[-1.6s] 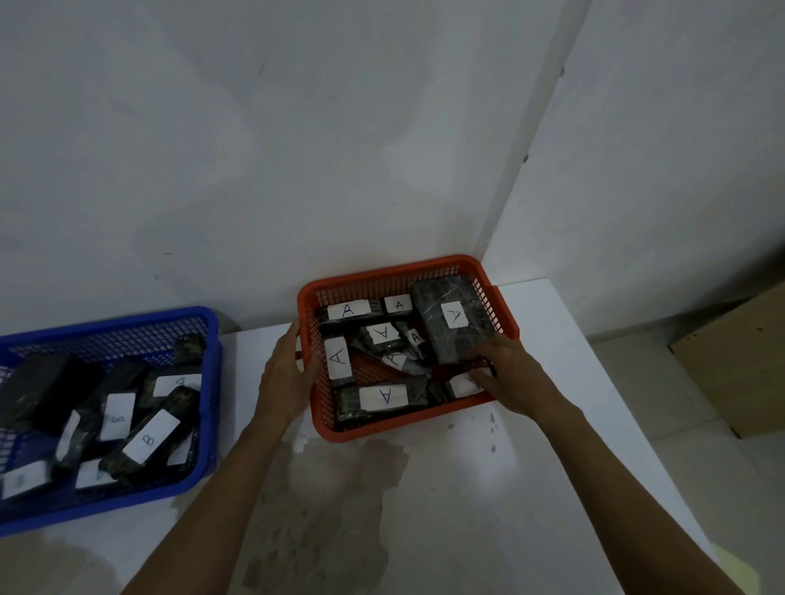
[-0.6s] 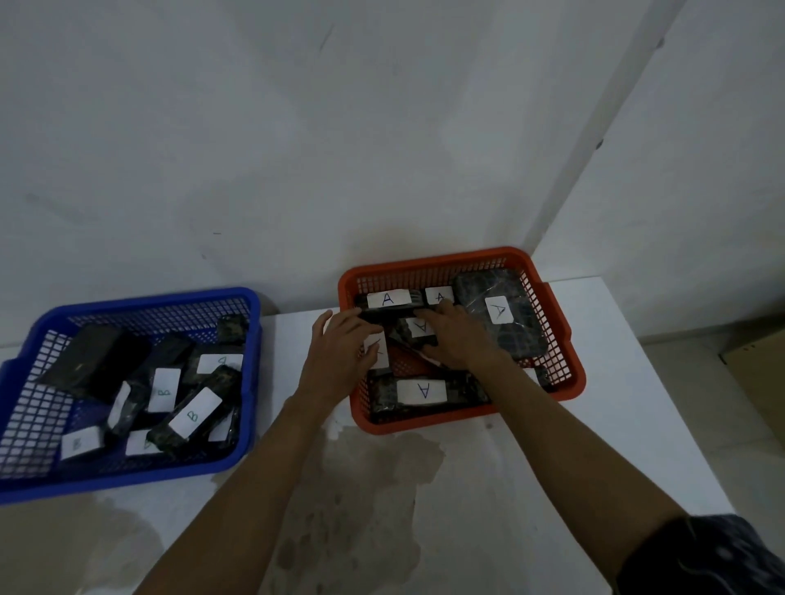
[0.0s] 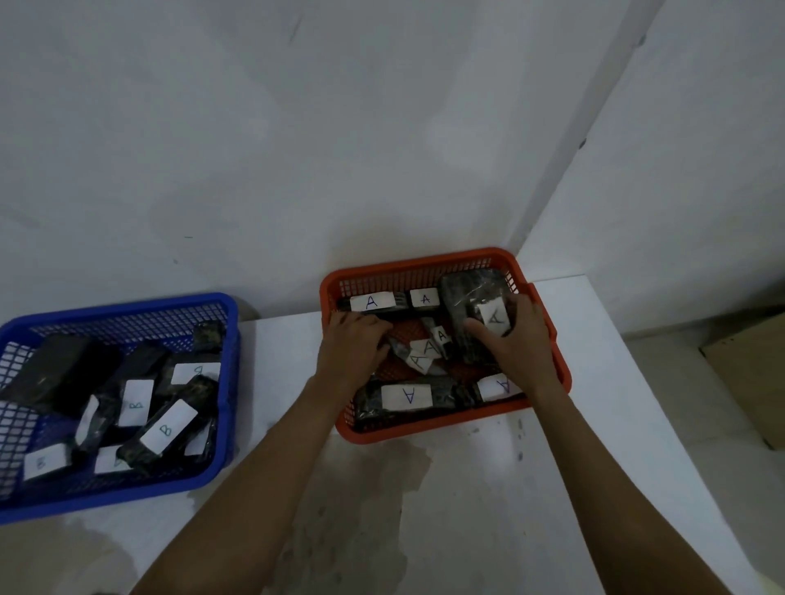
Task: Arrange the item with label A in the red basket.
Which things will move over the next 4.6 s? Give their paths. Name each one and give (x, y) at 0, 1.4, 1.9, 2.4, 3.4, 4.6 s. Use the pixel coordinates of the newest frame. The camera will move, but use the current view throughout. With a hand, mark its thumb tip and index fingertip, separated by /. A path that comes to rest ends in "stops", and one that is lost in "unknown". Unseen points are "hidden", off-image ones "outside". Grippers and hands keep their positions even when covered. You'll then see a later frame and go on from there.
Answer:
medium dark package labeled A: (492, 315) (394, 346) (403, 345) stops
long thin package labeled A: (416, 362) (370, 300) (437, 354) (466, 351) (494, 342) (416, 379)
small package labeled A: (424, 348) hidden hidden hidden (415, 371) (368, 320)
left hand: (390, 340)/(392, 318) (346, 322)/(341, 305) (402, 370)/(396, 330) (395, 397)/(409, 368) (402, 367)/(406, 366) (351, 323)/(358, 309)
right hand: (466, 321)/(498, 299) (418, 327)/(431, 330) (466, 357)/(458, 340) (500, 345)/(490, 336) (530, 346)/(524, 333) (445, 366)/(436, 356)

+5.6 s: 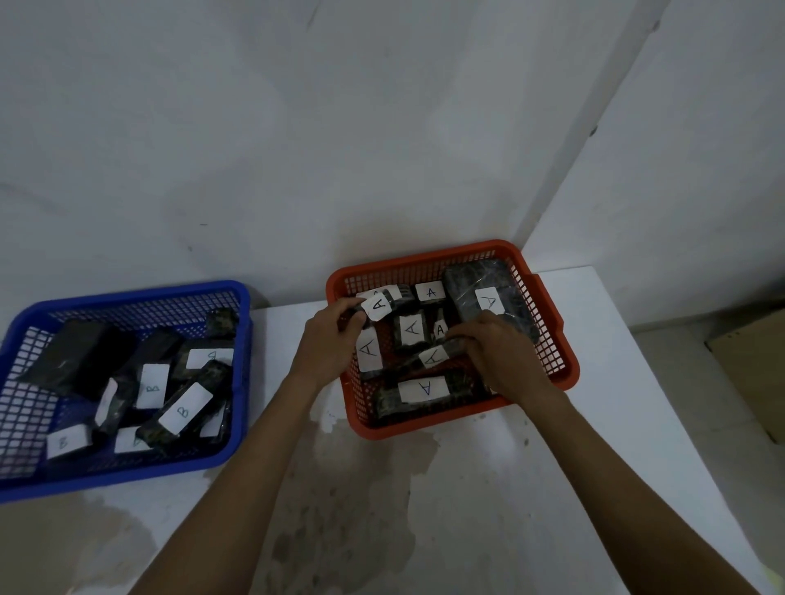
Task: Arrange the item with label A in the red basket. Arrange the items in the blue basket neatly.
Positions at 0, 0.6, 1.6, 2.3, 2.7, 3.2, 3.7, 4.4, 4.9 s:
long thin package labeled A: (432, 356) (414, 365) stops
small package labeled A: (377, 305) (373, 304) (395, 329) hidden hidden (390, 339) stops
large dark block labeled B: (74, 356) (74, 356) (74, 356) (74, 356) (74, 356) (74, 356) (74, 356) (82, 348) (98, 354)
long dark package labeled B: (185, 409) (185, 409) (185, 409) (185, 409) (185, 409) (185, 409) (211, 397) (214, 394) (205, 399)
dark wrapped package labeled B: (112, 402) (112, 402) (112, 402) (112, 402) (112, 402) (112, 402) (92, 408) (52, 425) (52, 425)
left hand: (360, 309)/(366, 298) (357, 311)/(365, 299) (374, 336)/(377, 338) (404, 344)/(397, 324) (404, 328)/(408, 319) (242, 383)/(250, 376) (86, 438)/(73, 418) (86, 380)/(33, 348) (70, 374)/(50, 346)
right hand: (459, 337)/(450, 331) (445, 352)/(429, 341) (478, 335)/(472, 335) (503, 369)/(497, 361) (504, 370)/(488, 359) (454, 359)/(440, 352) (181, 423)/(170, 371) (184, 418)/(177, 369) (171, 403)/(191, 370)

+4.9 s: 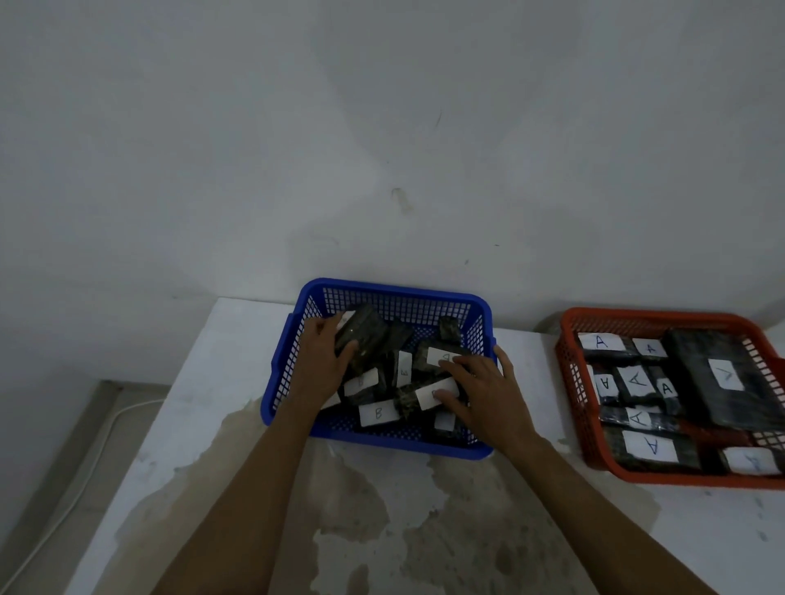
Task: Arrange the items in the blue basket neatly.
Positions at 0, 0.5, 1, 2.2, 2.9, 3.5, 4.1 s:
large dark block labeled B: (359, 331) (342, 323) (340, 320) (332, 325) stops
short dark package labeled B: (404, 368) (404, 368) (404, 368) (403, 380) (451, 353) stops
left hand: (356, 342)/(340, 315) (354, 350)/(325, 315) (357, 346)/(324, 316) (372, 341)/(376, 331) (381, 341)/(381, 323) (379, 354)/(375, 330) (380, 361)/(377, 342)
right hand: (439, 390)/(446, 366) (437, 389)/(448, 367) (436, 388)/(448, 367) (400, 373)/(407, 360) (459, 341)/(464, 330) stops

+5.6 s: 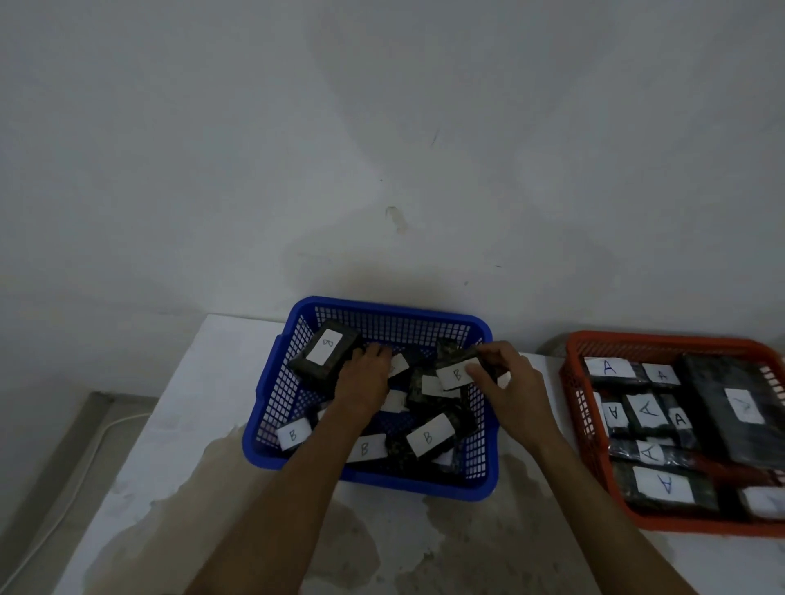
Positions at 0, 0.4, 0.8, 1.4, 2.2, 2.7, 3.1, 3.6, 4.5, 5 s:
short dark package labeled B: (459, 373) (481, 369) (421, 364) (383, 367) (384, 374) stops
long dark package labeled B: (430, 434) (430, 434) (430, 434) (430, 434) (430, 434) (430, 434) (430, 434) (427, 429) (370, 450) (372, 448)
dark wrapped package labeled B: (346, 415) (346, 415) (346, 415) (346, 415) (346, 411) (348, 410) (378, 409) (386, 408) stops
small package labeled B: (294, 433) (294, 433) (294, 433) (302, 435) (305, 426) (315, 401) (309, 397) stops
small oblong package labeled B: (367, 448) (367, 448) (367, 448) (367, 448) (367, 448) (367, 448) (367, 449) (365, 449) (306, 441) (311, 441)
left hand: (379, 377)/(388, 347) (391, 353)/(403, 332) (342, 363)/(339, 330) (304, 417)/(302, 396) (305, 436)/(302, 413) (298, 412)/(301, 404) (358, 447)/(354, 421) (354, 456)/(345, 426) (283, 454)/(288, 434) (288, 453)/(312, 443)
right hand: (471, 366)/(475, 353) (493, 364)/(498, 355) (437, 354)/(431, 331) (391, 358)/(405, 359) (342, 426)/(346, 393) (338, 425)/(337, 396) (377, 415)/(381, 392) (446, 443)/(430, 397) (388, 455)/(391, 426) (383, 463)/(391, 422)

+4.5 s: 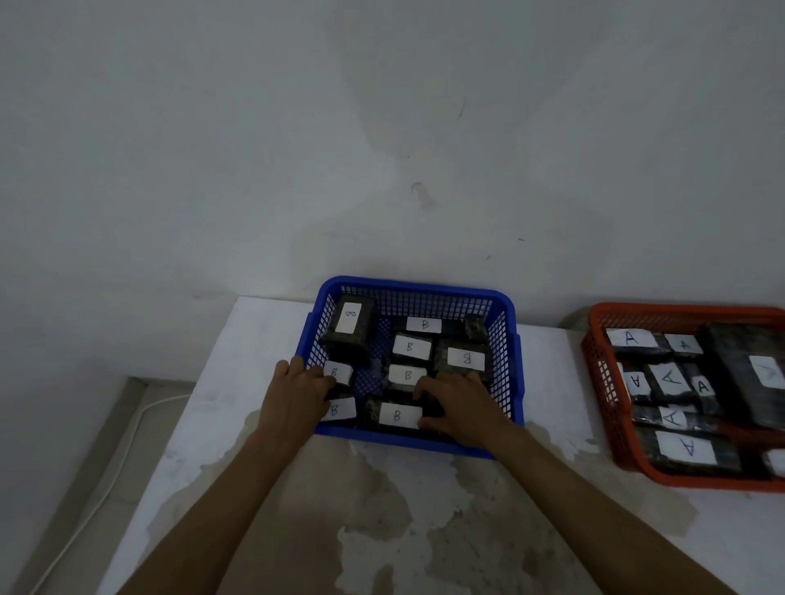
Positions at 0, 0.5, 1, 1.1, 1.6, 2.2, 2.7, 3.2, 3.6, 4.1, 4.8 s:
left hand: (319, 421)/(322, 402) (323, 420)/(345, 411) (335, 386)/(347, 379) (345, 387)/(347, 388) (411, 376)/(415, 369) (422, 334)/(425, 318) (422, 334)/(420, 324) (472, 331)/(468, 322) (475, 324)/(475, 313) (478, 325)/(468, 324) (455, 307)/(449, 313)
right hand: (417, 420)/(419, 395) (413, 428)/(419, 391) (480, 353)/(469, 345) (512, 346)/(501, 339) (490, 361)/(491, 354) (473, 337)/(471, 319) (485, 319)/(495, 319) (510, 327)/(511, 315) (511, 327)/(508, 316) (512, 326)/(508, 317) (517, 327)/(513, 321)

